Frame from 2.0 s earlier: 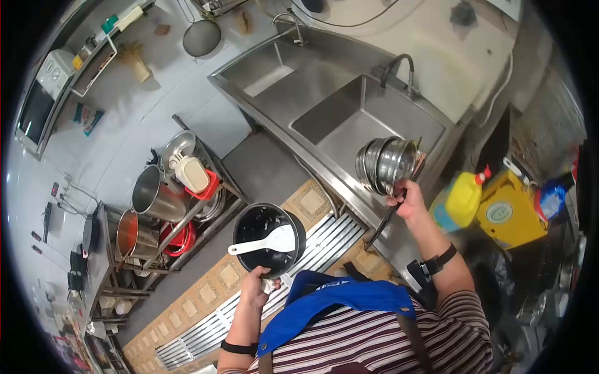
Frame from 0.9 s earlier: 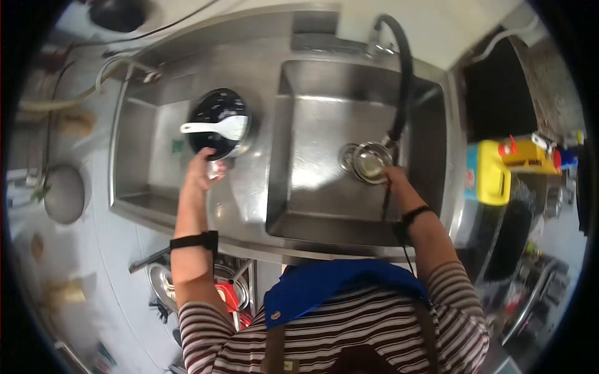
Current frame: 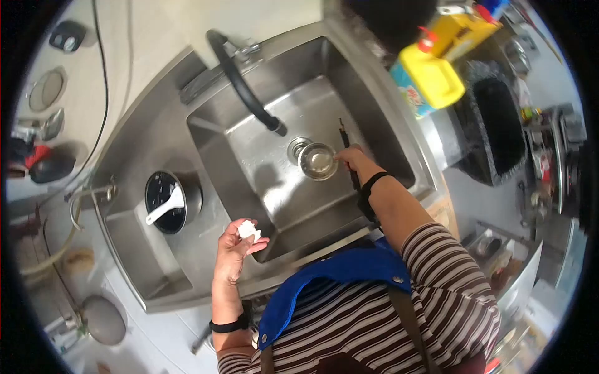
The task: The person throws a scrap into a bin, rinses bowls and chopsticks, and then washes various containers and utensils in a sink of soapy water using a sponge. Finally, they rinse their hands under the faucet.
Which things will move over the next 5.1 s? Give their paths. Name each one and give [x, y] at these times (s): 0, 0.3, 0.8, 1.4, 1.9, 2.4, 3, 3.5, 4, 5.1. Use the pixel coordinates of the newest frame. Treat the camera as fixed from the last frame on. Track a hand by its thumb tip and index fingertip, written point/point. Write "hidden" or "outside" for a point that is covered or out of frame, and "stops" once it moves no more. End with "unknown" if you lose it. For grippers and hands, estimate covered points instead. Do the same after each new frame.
small steel bowl: [319, 162] [316, 160] [316, 160] [316, 160] [316, 160] [313, 165] [300, 169] [303, 167] [309, 153] [335, 144]
bunch of dark chopsticks: [349, 154] [360, 160] [485, 193] [497, 185] [353, 79] [258, 32] [251, 53] [327, 146] [328, 146] [348, 131]
crumpled white scrap: [248, 230] [299, 208] [514, 147] [529, 151] hidden hidden hidden hidden hidden hidden
left hand: [253, 237]/[251, 221] [297, 208]/[301, 197] [503, 139]/[501, 130] [455, 157]/[453, 150] [283, 221]/[283, 214] [302, 182]/[285, 175] [291, 178]/[287, 176] [291, 178]/[289, 172] [290, 174]/[269, 171] [290, 164]/[287, 155]
right hand: [335, 158]/[340, 158] [348, 152]/[347, 151] [482, 186]/[477, 179] [501, 169]/[496, 163] [338, 74]/[328, 71] [262, 52]/[253, 42] [252, 65]/[245, 59] [315, 150]/[321, 149] [311, 145]/[316, 146] [337, 137]/[344, 126]

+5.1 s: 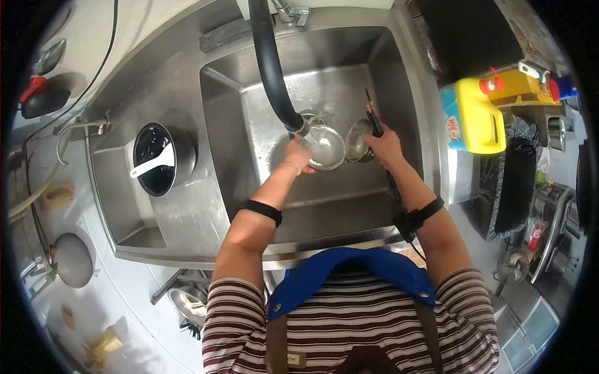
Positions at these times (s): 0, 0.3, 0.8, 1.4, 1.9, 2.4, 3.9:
small steel bowl: [359, 140] [354, 154] [334, 176] [167, 226] hidden hidden hidden
small steel bowl: [323, 148] [313, 155] [312, 174] [146, 227] [158, 214] hidden hidden
small steel bowl: [313, 124] [313, 124] [313, 124] [313, 124] [313, 124] [313, 124] [311, 137]
bunch of dark chopsticks: [380, 136] [373, 145] [360, 176] [346, 169] [351, 152] [329, 179] outside
left hand: [308, 148]/[307, 136] [301, 149]/[302, 134] [299, 197]/[299, 186] [167, 245]/[168, 242] [148, 219]/[152, 218] [213, 222]/[210, 207] [292, 154]/[296, 151]
right hand: [367, 138]/[376, 127] [361, 152]/[366, 145] [343, 174]/[347, 175] [323, 160]/[326, 163] [341, 149]/[344, 151] [326, 147]/[326, 148] outside

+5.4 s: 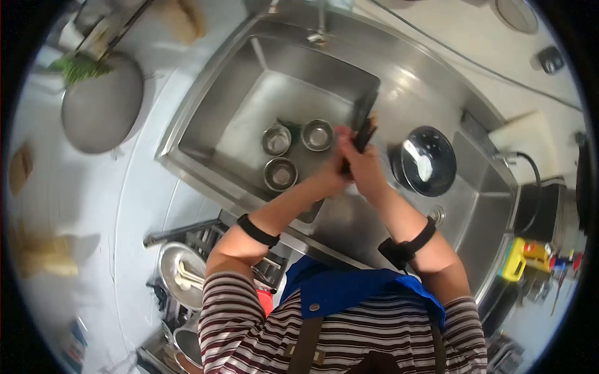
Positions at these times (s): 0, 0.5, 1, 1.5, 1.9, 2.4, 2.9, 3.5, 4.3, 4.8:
black inner cooking pot: [424, 161] [424, 161] [445, 175] [456, 229] [455, 226] [462, 226] [462, 226] [450, 225] [447, 229] [447, 229]
white rice paddle: [418, 160] [418, 160] [445, 177] [458, 230] [459, 225] [470, 229] [470, 229] [445, 224] [447, 229] [447, 229]
bunch of dark chopsticks: [359, 137] [287, 160] hidden hidden hidden hidden hidden hidden hidden hidden
left hand: [353, 179]/[353, 150] [295, 151]/[286, 142] [429, 187]/[428, 172] [440, 227]/[439, 219] [436, 220]/[432, 211] [517, 171]/[519, 165] [471, 205]/[472, 198] [432, 226]/[431, 226] [485, 210]/[482, 212] [498, 221]/[493, 224]
right hand: [342, 141]/[338, 138] [450, 214]/[454, 204] [476, 247]/[475, 243] [480, 274]/[479, 271] [474, 286]/[475, 281] [475, 278]/[477, 275] [475, 280]/[476, 276] [474, 288]/[475, 284] [470, 314]/[472, 312] [482, 313]/[483, 311]

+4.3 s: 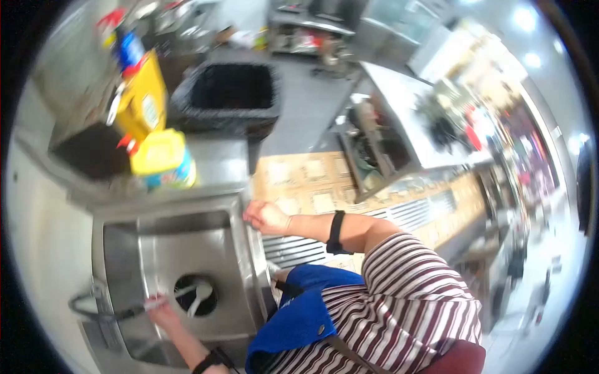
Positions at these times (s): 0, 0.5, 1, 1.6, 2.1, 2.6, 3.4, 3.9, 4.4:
white rice paddle: [199, 296] [199, 296] [199, 296] [199, 296] [199, 296] [199, 296] [194, 302] [191, 303] [181, 301]
left hand: [147, 300]/[150, 296] [141, 295]/[147, 291] [142, 310]/[147, 303] [148, 296]/[154, 286] [151, 310]/[155, 294] [166, 311]/[169, 306] [217, 308]/[210, 305] [204, 307]/[204, 307] [157, 297]/[161, 296]
right hand: [253, 222]/[249, 218] [239, 219]/[237, 218] [143, 293]/[145, 296] [154, 305]/[160, 307] [145, 295]/[150, 299] [185, 271]/[183, 269] [186, 261]/[184, 261] [205, 254]/[198, 254] [197, 270]/[193, 270]

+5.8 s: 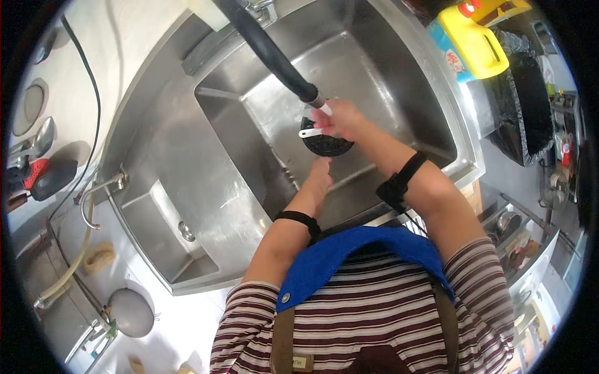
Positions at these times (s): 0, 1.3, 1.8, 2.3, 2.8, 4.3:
black inner cooking pot: [327, 134] [327, 134] [327, 134] [327, 134] [329, 129] [190, 122]
white rice paddle: [314, 133] [314, 133] [314, 133] [314, 133] [330, 120] [174, 128]
left hand: [330, 158]/[330, 158] [330, 99]/[331, 104] [307, 129]/[306, 129] [308, 124]/[306, 125] [264, 6]/[275, 14] [243, 312]/[236, 313]
right hand: [325, 105]/[318, 110] [361, 115]/[357, 117] [342, 110]/[339, 109] [383, 122]/[382, 120] [360, 127]/[363, 125] [207, 118]/[213, 122]

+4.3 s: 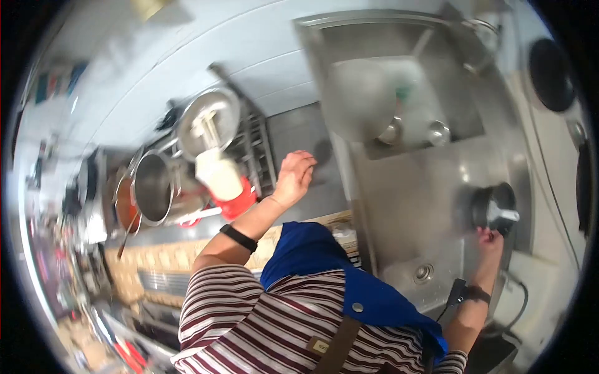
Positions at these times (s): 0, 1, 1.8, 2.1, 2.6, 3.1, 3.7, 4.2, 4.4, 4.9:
stack of white rectangular dishes: [219, 174] [219, 174] [219, 174] [212, 176] [217, 192] [207, 216] [155, 314] [135, 316] [131, 323] [105, 313]
left hand: [310, 173]/[314, 164] [236, 268]/[232, 268] [216, 194]/[237, 191] [202, 192]/[219, 177] [194, 193]/[200, 183] [197, 231]/[206, 216] [159, 321]/[156, 308] [134, 332]/[135, 324] [127, 336]/[129, 331] [104, 324]/[105, 323]
right hand: [491, 229]/[485, 227] [504, 175]/[499, 181] [199, 148]/[203, 138] [192, 161]/[198, 157] [203, 185]/[206, 182] [191, 233]/[181, 223] [142, 312]/[125, 302] [122, 315]/[123, 311] [120, 319]/[122, 318] [98, 309]/[100, 309]

